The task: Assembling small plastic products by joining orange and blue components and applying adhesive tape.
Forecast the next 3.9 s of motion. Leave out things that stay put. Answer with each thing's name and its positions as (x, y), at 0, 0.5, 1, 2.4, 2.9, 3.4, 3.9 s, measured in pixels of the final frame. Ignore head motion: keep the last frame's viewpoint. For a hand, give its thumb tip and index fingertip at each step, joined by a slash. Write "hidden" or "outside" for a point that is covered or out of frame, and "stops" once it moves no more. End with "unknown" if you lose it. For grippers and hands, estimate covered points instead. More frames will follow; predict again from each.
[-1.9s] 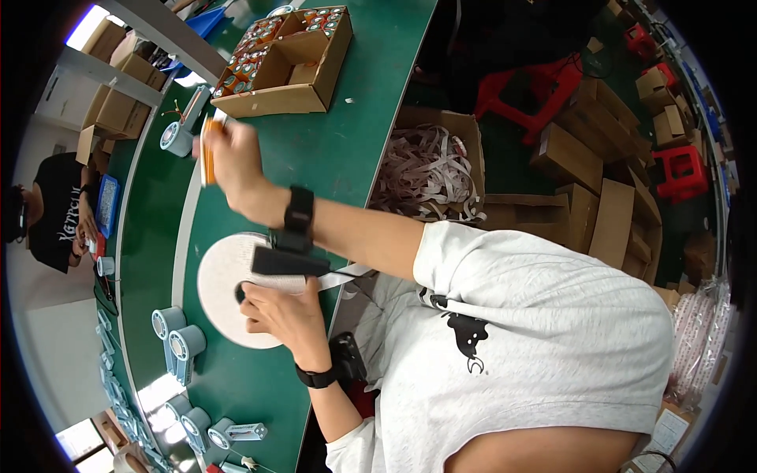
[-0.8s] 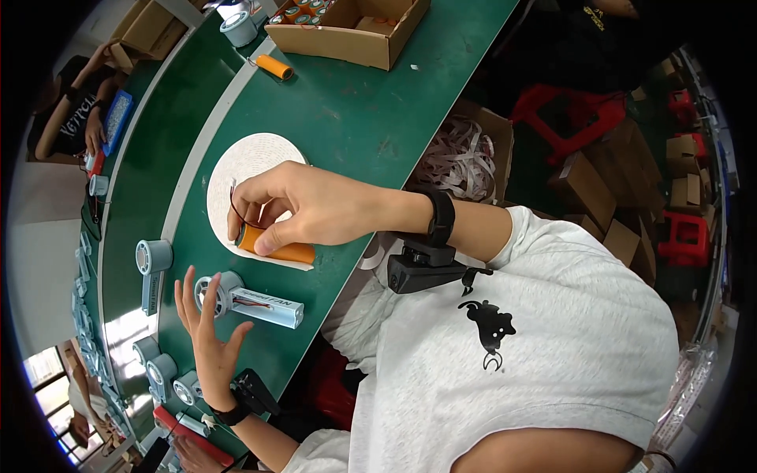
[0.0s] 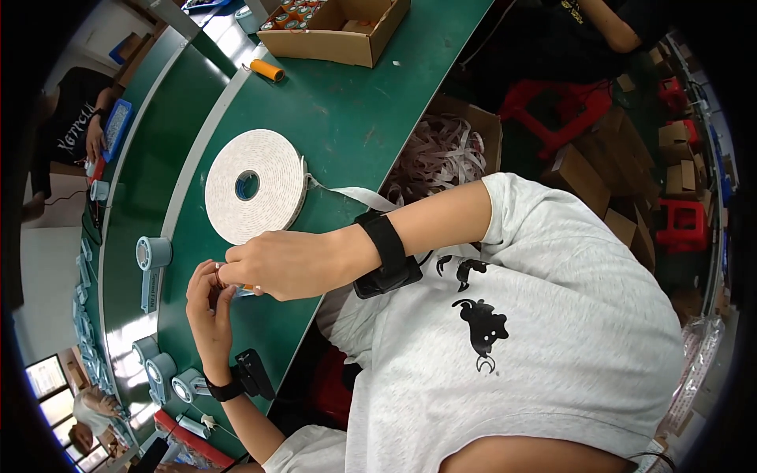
white double-sided tape roll: (254, 187) (254, 187) (254, 187) (254, 187) (254, 187) (257, 176) (196, 207)
orange battery with wires: (246, 286) hidden hidden (266, 303) (160, 160) (228, 56) (228, 56)
light blue handheld fan housing: (240, 291) (230, 298) (218, 308) (236, 302) (155, 179) (226, 43) (226, 43)
orange battery with wires: (267, 71) (267, 71) (267, 71) (267, 71) (284, 112) (306, 163) (265, 179)
left hand: (231, 293)/(222, 274) (230, 283)/(226, 266) (207, 280)/(206, 278) (226, 296)/(198, 274) (154, 182)/(137, 185) (278, 220)/(245, 178) (229, 210)/(156, 216)
right hand: (259, 285)/(250, 281) (257, 286)/(246, 287) (247, 282)/(242, 279) (278, 270)/(250, 270) (244, 88)/(245, 81) (307, 191)/(318, 169) (255, 206)/(265, 200)

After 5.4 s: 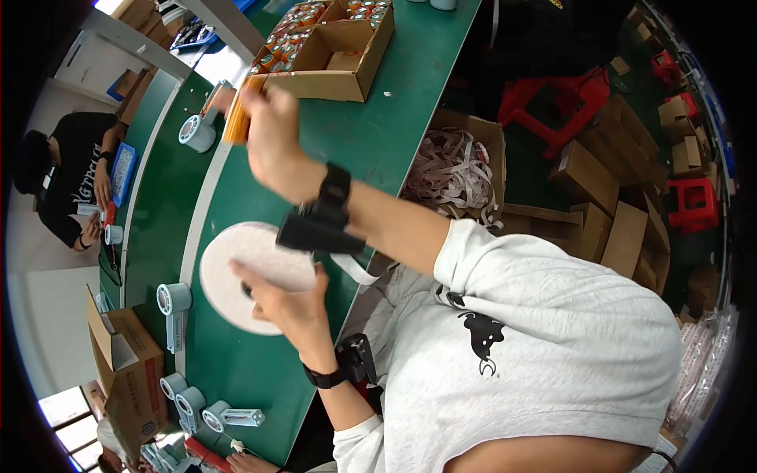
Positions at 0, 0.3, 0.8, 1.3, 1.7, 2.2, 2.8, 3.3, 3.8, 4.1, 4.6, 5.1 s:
white double-sided tape roll: (255, 278) (276, 239) stops
orange battery with wires: (242, 111) (298, 92) (251, 272) (257, 313) (237, 325) hidden hidden hidden hidden (254, 327) (255, 324) (285, 315)
light blue handheld fan housing: (174, 311) (174, 311) (241, 326) (247, 323) (250, 326) (217, 337) (219, 347) (216, 359) (214, 364) (226, 362) (225, 347) (233, 337)
left hand: (282, 266)/(204, 279) (191, 297)/(163, 264) (235, 332)/(195, 310) (252, 331)/(223, 307) (257, 331)/(247, 317) (224, 315)/(217, 306) (222, 316)/(217, 307) (222, 313)/(220, 306) (220, 314)/(217, 305) (219, 316)/(217, 309) (223, 324)/(217, 312) (245, 323)/(221, 297)
right hand: (244, 86)/(233, 85) (290, 72)/(275, 68) (249, 280)/(230, 269) (255, 311)/(241, 309) (252, 323)/(244, 321) (265, 324)/(264, 317) (267, 322)/(263, 313) (274, 323)/(270, 318) (272, 323)/(255, 324) (268, 314)/(253, 320) (272, 315)/(257, 318) (268, 326)/(267, 314)

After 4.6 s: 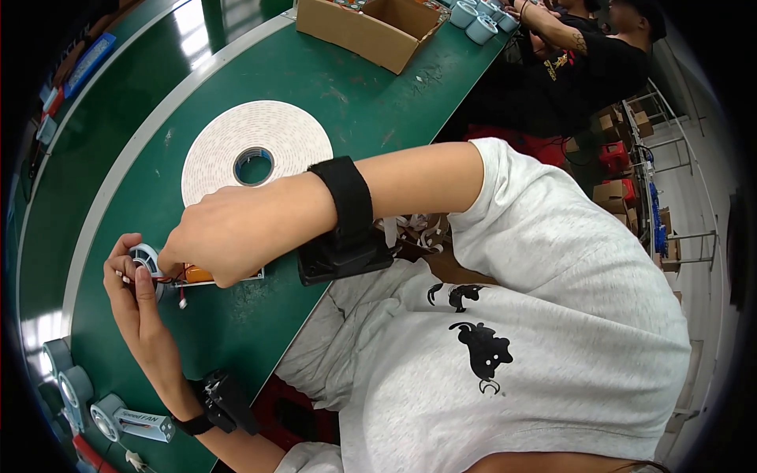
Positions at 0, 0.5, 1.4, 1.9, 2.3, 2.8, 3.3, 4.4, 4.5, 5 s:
white double-sided tape roll: (257, 164) (257, 164) (257, 164) (257, 164) (257, 164) (262, 170) (128, 251) (126, 246) (126, 243) (140, 231)
orange battery with wires: (198, 273) (230, 277) (92, 116) hidden hidden hidden hidden hidden hidden hidden
light blue handheld fan housing: (175, 272) (205, 242) (99, 96) outside stops
bunch of orange batteries: hidden hidden hidden (355, 2) (349, 13) (334, 75) stops
orange battery with wires: hidden hidden hidden hidden hidden hidden (312, 101) (190, 196) (170, 190) (174, 148)
left hand: (141, 268)/(135, 250) (166, 281)/(144, 233) (84, 146)/(65, 137) (105, 158)/(88, 150) (202, 233)/(172, 181) (281, 243)/(246, 182) (202, 277)/(131, 251) (194, 270)/(112, 258) (198, 266)/(119, 248) (220, 243)/(133, 241)
right hand: (215, 272)/(191, 273) (202, 290)/(201, 274) (315, 15)/(338, 2) outside outside (341, 81)/(350, 81) (393, 65)/(369, 63) (227, 161)/(213, 146) (209, 152)/(200, 132) (208, 75)/(206, 81)

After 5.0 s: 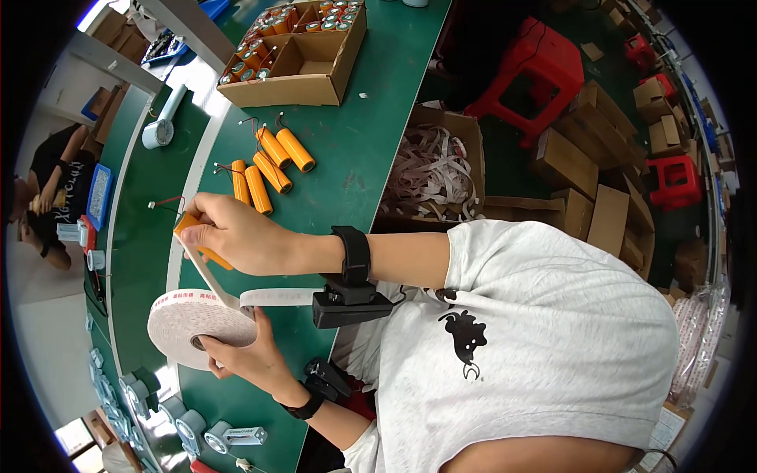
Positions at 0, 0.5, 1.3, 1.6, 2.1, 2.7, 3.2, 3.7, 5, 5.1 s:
white double-sided tape roll: (202, 329) (237, 238) (237, 224) (237, 224) (237, 224) (237, 224) (237, 224) (237, 224) (170, 348) (182, 329)
orange battery with wires: (203, 241) (157, 144) (172, 375) (168, 372) (187, 371) (185, 357) (183, 346) (179, 110) stops
light blue handheld fan housing: (233, 438) (233, 438) (216, 360) (220, 351) (218, 359) (214, 375) (167, 366) (149, 150) stops
orange battery with wires: (295, 149) (295, 149) (295, 149) (295, 149) (295, 149) (295, 149) (295, 149) (288, 143) (271, 241) (241, 245)
left hand: (259, 311)/(202, 332) (266, 260)/(232, 250) (207, 360)/(195, 363) (233, 355)/(216, 347) (221, 358)/(214, 349) (212, 367)/(199, 355) (191, 352)/(149, 340) (150, 213)/(128, 204) (216, 317)/(165, 344) (233, 313)/(177, 333)
right hand: (180, 243)/(184, 236) (157, 111)/(154, 107) (218, 328)/(198, 310) (206, 326)/(186, 319) (220, 336)/(215, 339) (230, 347)/(227, 348) (213, 317)/(210, 316) (294, 167)/(302, 151) (267, 282)/(273, 266) (236, 278)/(238, 262)

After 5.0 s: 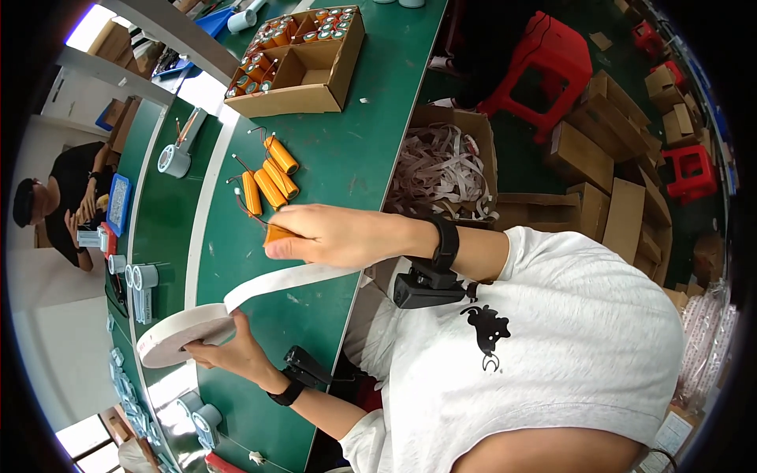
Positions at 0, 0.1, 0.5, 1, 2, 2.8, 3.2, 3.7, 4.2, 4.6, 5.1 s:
white double-sided tape roll: (187, 335) (199, 316) (212, 316) (233, 324) (247, 342) (246, 356) stops
orange battery with wires: (280, 235) (252, 239) (212, 273) (217, 253) (160, 154) (245, 105) (235, 122) (294, 196) (287, 234) (271, 274) (278, 265)
light blue handheld fan housing: (145, 289) (145, 289) (145, 289) (145, 289) (145, 289) (158, 199) (226, 271) (259, 296) (270, 285) (264, 286) (275, 276)
light blue handheld fan housing: (132, 287) (132, 287) (132, 287) (132, 287) (132, 287) (141, 202) (201, 277) (208, 294) (212, 303) stops
left hand: (232, 307)/(183, 332) (249, 304)/(195, 322) (270, 304)/(211, 313) (288, 307)/(236, 321) (297, 357)/(260, 344) (168, 218)/(155, 225) (236, 301)/(191, 298) (229, 243)/(227, 244) (254, 281)/(239, 273) (272, 293)/(263, 278) (259, 283)/(256, 275)
right hand: (277, 274)/(284, 259) (248, 269)/(251, 255) (212, 285)/(210, 268) (189, 236)/(193, 243) (159, 130)/(154, 140) (235, 115)/(239, 102) (223, 139)/(226, 119) (288, 205)/(272, 177) (281, 239)/(263, 218) (269, 282)/(253, 268) (290, 263)/(282, 257)

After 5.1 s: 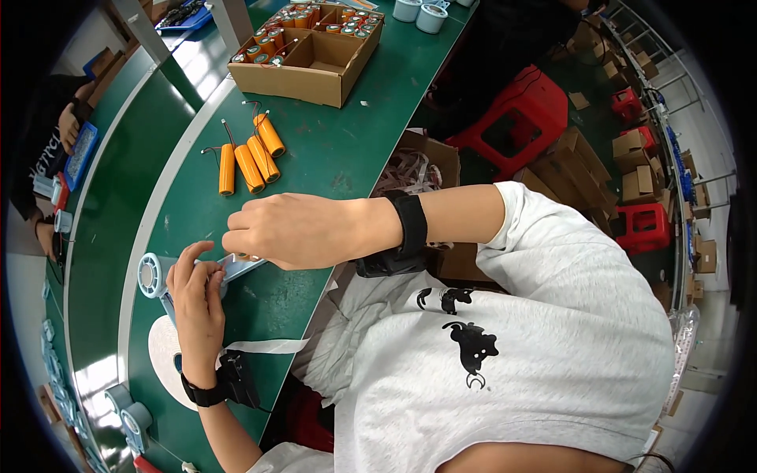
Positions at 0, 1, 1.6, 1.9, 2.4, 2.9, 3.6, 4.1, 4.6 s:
white double-sided tape roll: (181, 359) (181, 359) (181, 359) (187, 362) (160, 369) (173, 384) (164, 373) (183, 364) (186, 377)
orange battery with wires: (242, 255) (221, 259) (413, 11) (409, 34) (409, 34) (409, 34) (409, 34) (409, 34) hidden
light blue handheld fan housing: (233, 268) (200, 276) outside (409, 35) stops
orange battery with wires: (269, 135) (269, 135) (269, 135) (269, 135) (269, 140) (254, 98) (226, 299) (182, 315) (176, 302)
left hand: (216, 274)/(213, 264) (199, 289)/(182, 249) (192, 386)/(145, 348) (236, 385)/(185, 366) (204, 390)/(164, 381) (250, 379)/(188, 372) (223, 360)/(160, 375) (251, 361)/(186, 366) (237, 352)/(185, 382)
right hand: (258, 254)/(250, 246) (237, 253)/(222, 249) (414, 8)/(408, 14) (346, 21)/(348, 20) (271, 142)/(277, 138) (242, 131)/(265, 112) (232, 323)/(235, 310) (191, 327)/(182, 311) (157, 296)/(154, 294)

